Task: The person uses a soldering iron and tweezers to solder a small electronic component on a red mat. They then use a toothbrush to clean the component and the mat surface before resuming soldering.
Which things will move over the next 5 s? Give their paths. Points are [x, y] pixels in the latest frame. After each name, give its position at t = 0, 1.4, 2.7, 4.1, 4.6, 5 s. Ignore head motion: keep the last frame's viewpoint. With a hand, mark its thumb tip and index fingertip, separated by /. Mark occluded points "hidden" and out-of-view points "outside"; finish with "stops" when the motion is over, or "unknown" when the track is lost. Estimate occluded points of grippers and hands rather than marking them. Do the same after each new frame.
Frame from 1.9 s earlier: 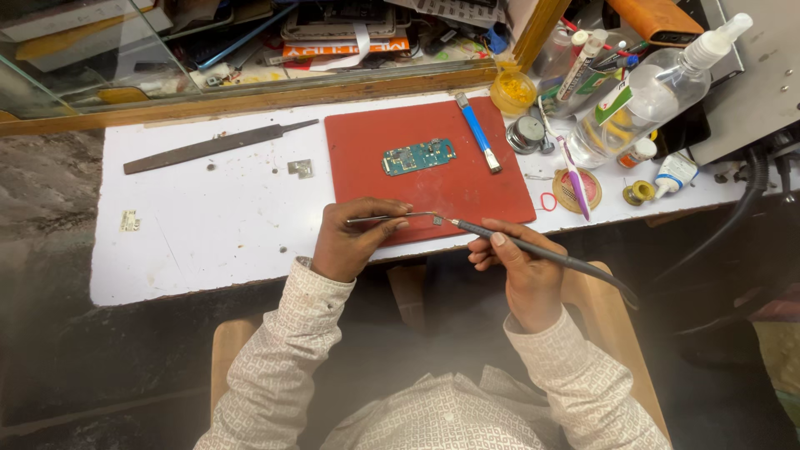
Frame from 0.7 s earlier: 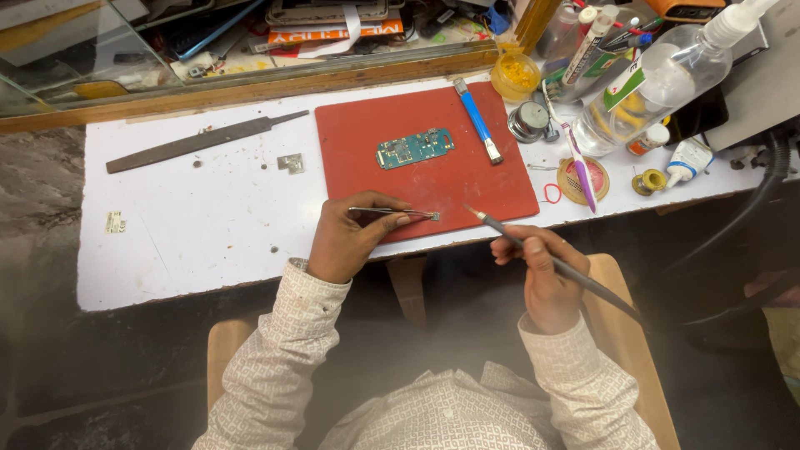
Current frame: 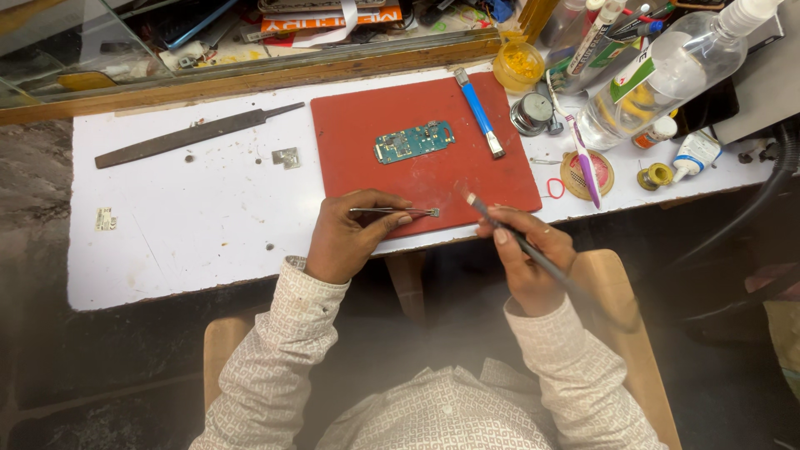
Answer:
dark grey soldering iron: [518, 240] [523, 253] stops
right hand: [498, 229]/[495, 210] [485, 236]/[489, 223] stops

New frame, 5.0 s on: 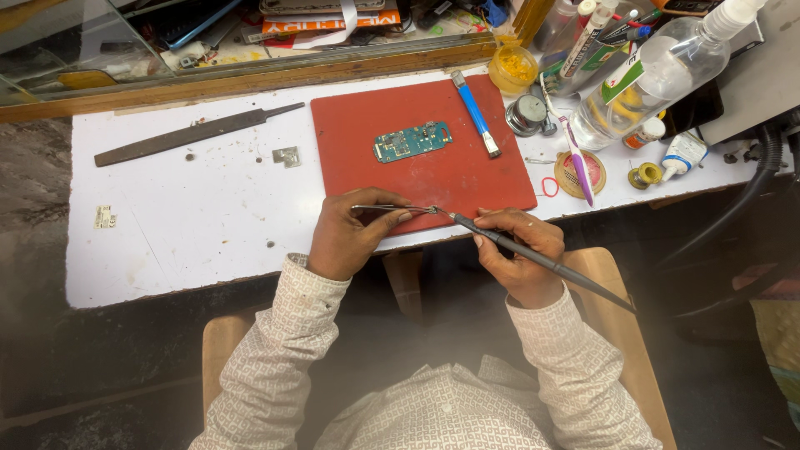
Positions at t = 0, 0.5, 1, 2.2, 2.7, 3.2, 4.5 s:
dark grey soldering iron: [515, 249] [515, 250] [517, 247] [518, 245] [520, 244] [519, 244] [478, 243]
right hand: [477, 236]/[479, 220] [479, 237]/[480, 224] [481, 238]/[484, 220] [481, 234]/[482, 217] [483, 235]/[484, 218] [483, 234]/[483, 219] [459, 229]/[455, 197]

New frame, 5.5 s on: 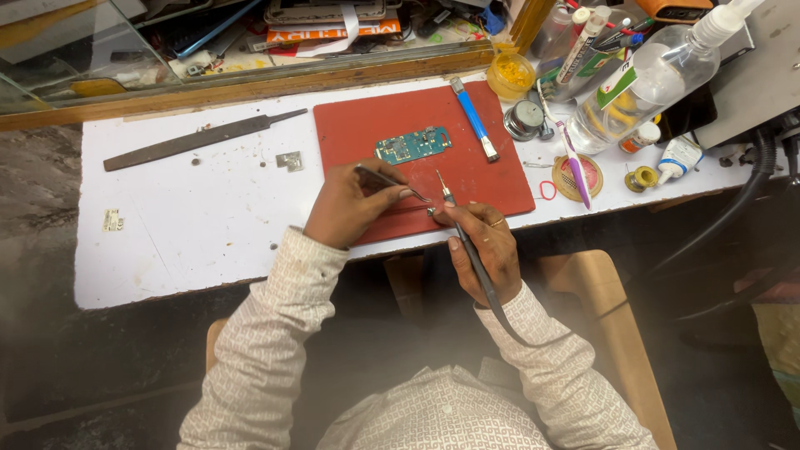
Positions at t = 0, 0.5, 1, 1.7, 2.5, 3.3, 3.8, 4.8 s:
dark grey soldering iron: [470, 249] [477, 247] [523, 246] [524, 278] [510, 287] [483, 270] stops
metal tweezers: [392, 184] [405, 171] [418, 163] [443, 157] stops
left hand: [406, 191]/[403, 186] [418, 180]/[409, 173] [427, 174]/[424, 158] [449, 168]/[442, 143] stops
right hand: [454, 233]/[449, 204] [461, 236]/[458, 205] [506, 242]/[502, 210] [513, 282]/[506, 257] [492, 281]/[490, 259] [459, 252]/[465, 237] stops

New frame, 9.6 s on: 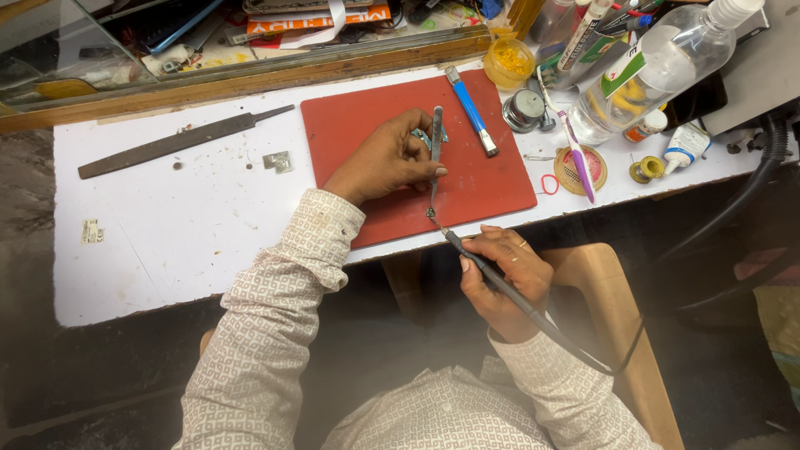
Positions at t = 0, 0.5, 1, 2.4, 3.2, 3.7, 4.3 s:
dark grey soldering iron: [491, 276] [521, 260] [520, 256] [510, 253] stops
right hand: [464, 257]/[468, 242] [497, 241]/[492, 232] [506, 232]/[489, 232] [491, 232]/[479, 228] stops

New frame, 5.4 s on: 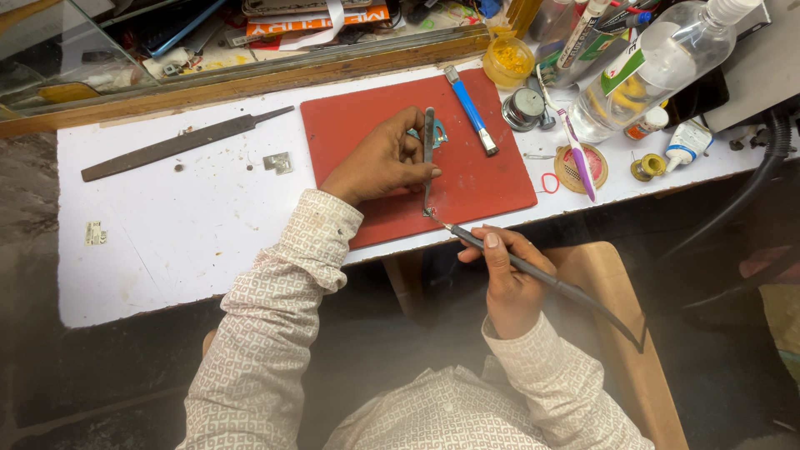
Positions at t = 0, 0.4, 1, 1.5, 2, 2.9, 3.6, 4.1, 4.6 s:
dark grey soldering iron: [508, 259] [504, 257] [474, 276] [473, 274] [469, 278] [461, 284] [459, 284] [466, 285] [490, 276]
right hand: [490, 238]/[479, 232] [485, 236]/[474, 231] [452, 255]/[455, 244] [449, 253]/[452, 241] [446, 253]/[450, 242] [439, 259]/[442, 248] [438, 256]/[441, 243] [445, 259]/[448, 248] [474, 253]/[473, 238]

